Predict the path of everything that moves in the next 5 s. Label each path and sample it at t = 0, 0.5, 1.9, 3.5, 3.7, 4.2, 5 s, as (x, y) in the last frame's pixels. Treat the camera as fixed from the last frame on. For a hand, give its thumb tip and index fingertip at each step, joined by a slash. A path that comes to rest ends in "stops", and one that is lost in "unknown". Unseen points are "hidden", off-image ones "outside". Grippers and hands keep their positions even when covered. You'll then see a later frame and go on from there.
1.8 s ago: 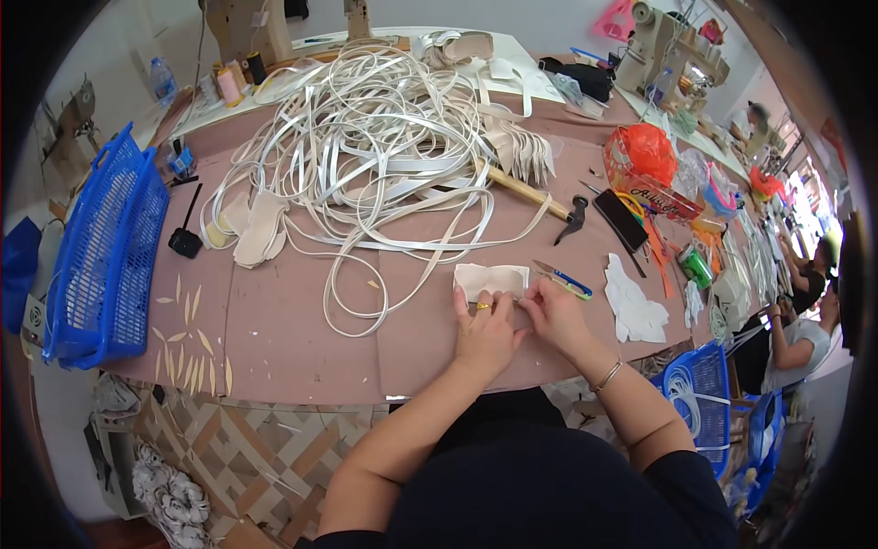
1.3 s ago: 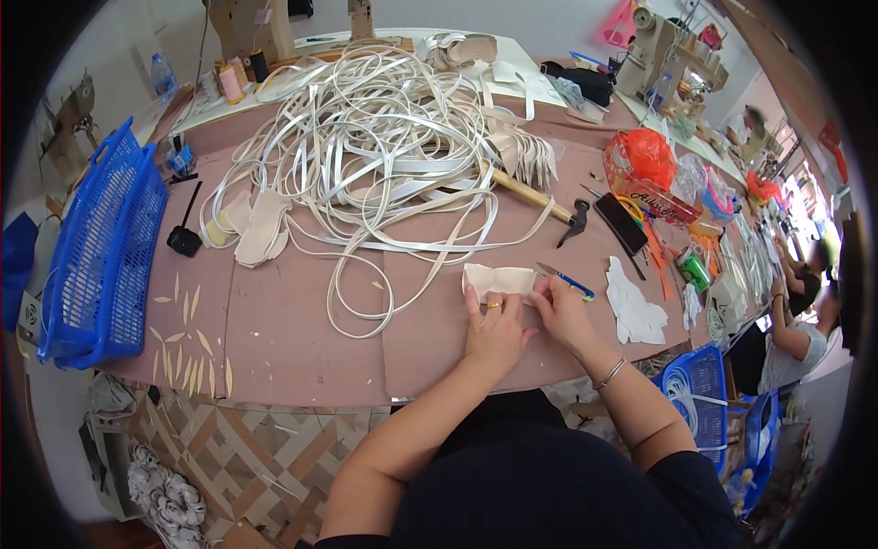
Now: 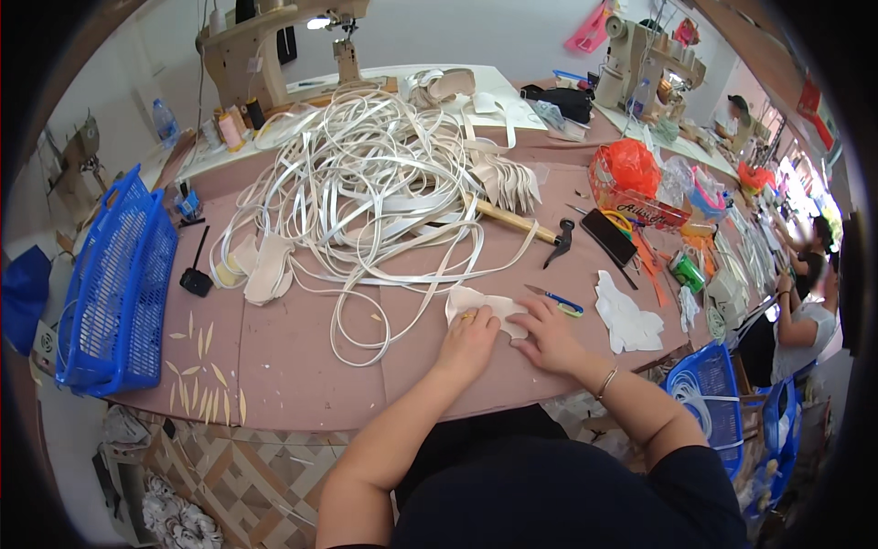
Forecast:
beige and glossy white leather piece: (486, 309) (510, 296) (465, 303) (491, 291) (502, 290) (410, 272) (258, 265)
left hand: (488, 335)/(492, 322) (498, 312)/(497, 297) (450, 289)/(461, 289) (505, 338)/(500, 338) (506, 338)/(502, 335) (396, 321)/(394, 313) (334, 295)/(321, 280)
right hand: (520, 347)/(515, 313) (517, 297)/(495, 285) (475, 344)/(483, 340) (515, 262)/(493, 279) (523, 265)/(500, 277) (526, 301)/(519, 304) (539, 232)/(542, 234)

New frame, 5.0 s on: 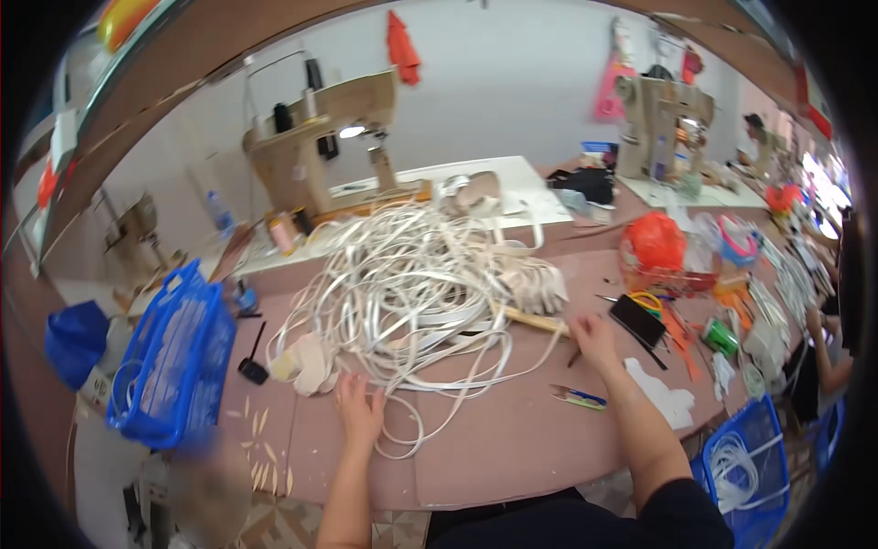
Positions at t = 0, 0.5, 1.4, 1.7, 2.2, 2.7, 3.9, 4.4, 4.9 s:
stack of beige leather cutouts: (534, 284) (536, 283) (523, 322) (508, 324) (498, 373) (535, 342) (497, 330) stops
cream leather cutout with tab: hidden hidden (542, 299) (528, 306) (515, 322) (585, 299) (511, 447) stops
left hand: (380, 393)/(369, 379) (526, 343)/(524, 322) (535, 347)/(490, 288) (506, 344)/(474, 303) (495, 333)/(483, 335) (512, 333)/(498, 312) (485, 440)/(485, 431) (424, 438)/(420, 429) (297, 476)/(293, 474)
right hand: (569, 329)/(573, 329) (571, 298)/(567, 284) (547, 317)/(552, 286) (524, 328)/(539, 300) (521, 333)/(527, 305) (590, 305)/(581, 317) (576, 433)/(569, 426) (637, 390)/(634, 386) (638, 386)/(643, 369)

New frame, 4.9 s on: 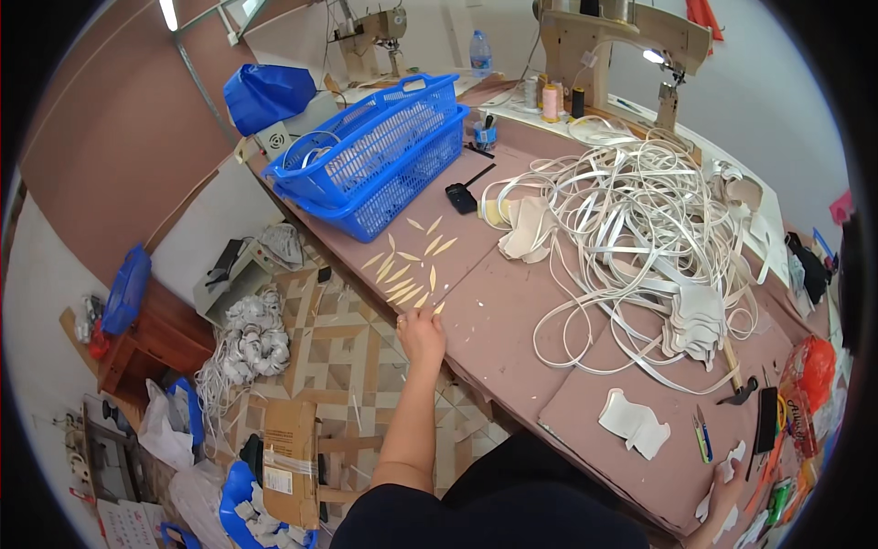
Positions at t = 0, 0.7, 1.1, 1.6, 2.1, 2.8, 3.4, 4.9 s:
cream leather cutout with tab: (634, 423) (634, 423) (634, 423) (656, 392) (671, 367) (673, 363) (671, 364) (657, 409)
small yellow tapered strip: (438, 310) (655, 407) (663, 430) (699, 419) (686, 389) (671, 383) (668, 386) (688, 414)
left hand: (436, 316)/(432, 313) (633, 412)/(636, 403) (634, 415)/(642, 395) (643, 404)/(654, 383) (651, 396)/(661, 368) (647, 397)/(658, 366) (647, 397)/(658, 366) (647, 400)/(654, 387)
right hand: (721, 472)/(735, 461) (656, 421)/(659, 413) (664, 430)/(665, 424) (691, 438)/(694, 429) (669, 407)/(673, 398) (655, 403)/(662, 398) (655, 402)/(659, 400) (686, 427)/(689, 420)

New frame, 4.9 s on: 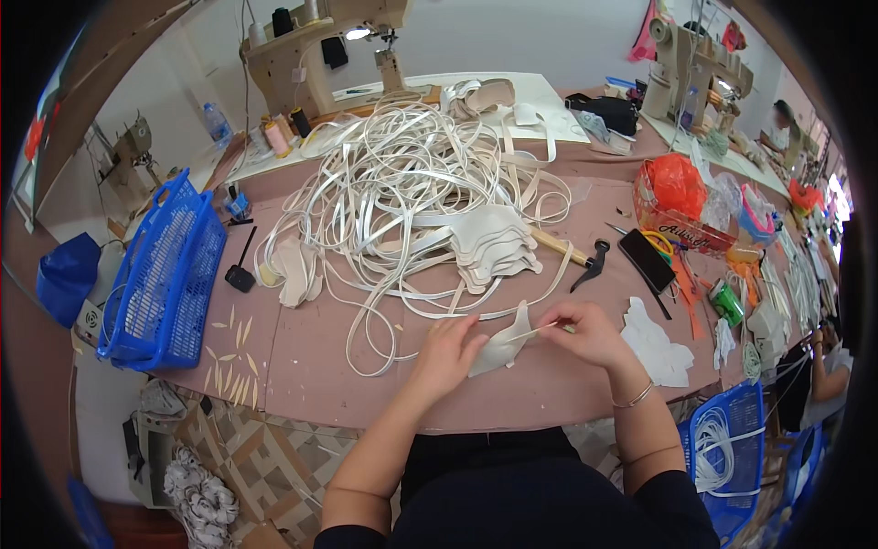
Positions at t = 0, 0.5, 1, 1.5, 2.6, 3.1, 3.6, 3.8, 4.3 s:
cream leather cutout with tab: (501, 344) (501, 356) (499, 354) (495, 357) (506, 346) (499, 376) (486, 329) (486, 328) (474, 332)
small yellow tapered strip: (524, 335) (498, 356) (493, 357) (489, 357) (497, 354) (501, 355) (501, 328) (500, 329) (500, 341)
left hand: (486, 343)/(486, 326) (491, 362)/(504, 346) (481, 364)/(497, 347) (490, 369)/(496, 353) (487, 369)/(492, 357) (492, 367)/(491, 344) (483, 336)/(476, 322) (479, 333)/(473, 326) (476, 332)/(456, 305)
right hand: (544, 339)/(541, 331) (514, 349)/(514, 350) (510, 349)/(511, 350) (509, 354)/(509, 350) (511, 350)/(514, 347) (515, 365)/(509, 345) (514, 341)/(515, 329) (512, 342)/(513, 330) (514, 356)/(511, 342)

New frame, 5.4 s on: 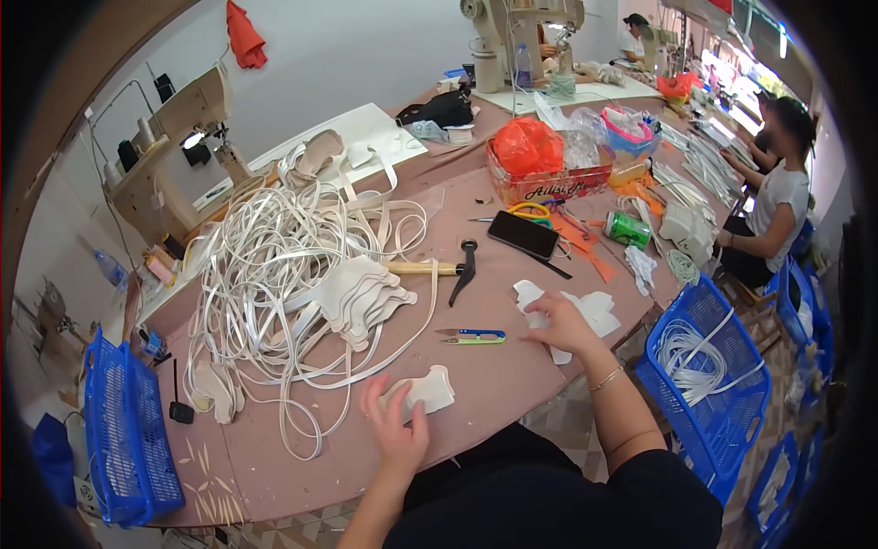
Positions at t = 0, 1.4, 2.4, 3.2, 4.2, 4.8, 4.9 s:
cream leather cutout with tab: (423, 393) (381, 406) (387, 354) (383, 355) (378, 358) (386, 371) (388, 370)
white fabric lining piece: (569, 318) (474, 397) (421, 372) (415, 380) (401, 375) stops
left hand: (414, 405)/(405, 386) (444, 401)/(445, 374) (403, 386)/(389, 352) (396, 394)/(383, 359) (399, 384)/(381, 363) stops
right hand: (531, 333)/(532, 310) (478, 366)/(459, 388) (425, 376)/(416, 365) (418, 379)/(411, 373) (414, 387)/(412, 374) (407, 378)/(403, 359) (404, 376)/(402, 357)

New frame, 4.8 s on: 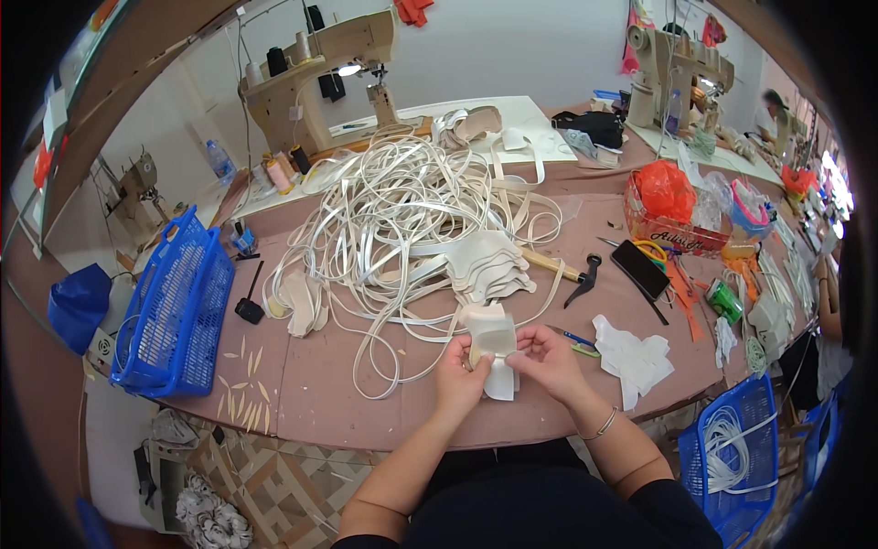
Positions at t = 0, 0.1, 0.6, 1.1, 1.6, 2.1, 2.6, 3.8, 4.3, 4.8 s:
cream leather cutout with tab: (488, 343) (489, 343) (485, 349) (486, 356) (483, 357) (489, 357) (493, 356) (472, 356) (478, 356) (470, 340)
white fabric lining piece: (497, 355) (498, 356) (492, 358) (490, 363) (486, 363) (492, 361) (497, 355) (476, 350) (480, 354) (474, 343)
left hand: (492, 355)/(479, 337) (491, 354)/(479, 339) (484, 352)/(474, 341) (485, 356)/(482, 345) (478, 355)/(476, 344) (485, 356)/(484, 346) (492, 360)/(486, 339) (461, 321)/(471, 324) (469, 328)/(481, 322) (467, 336)/(464, 323)
right hand: (509, 356)/(510, 337) (504, 354)/(508, 336) (498, 351)/(500, 330) (497, 355)/(504, 337) (495, 360)/(499, 344) (499, 357)/(503, 343) (503, 349)/(509, 318) (488, 379)/(486, 372) (492, 356)/(494, 349) (493, 326)/(497, 302)

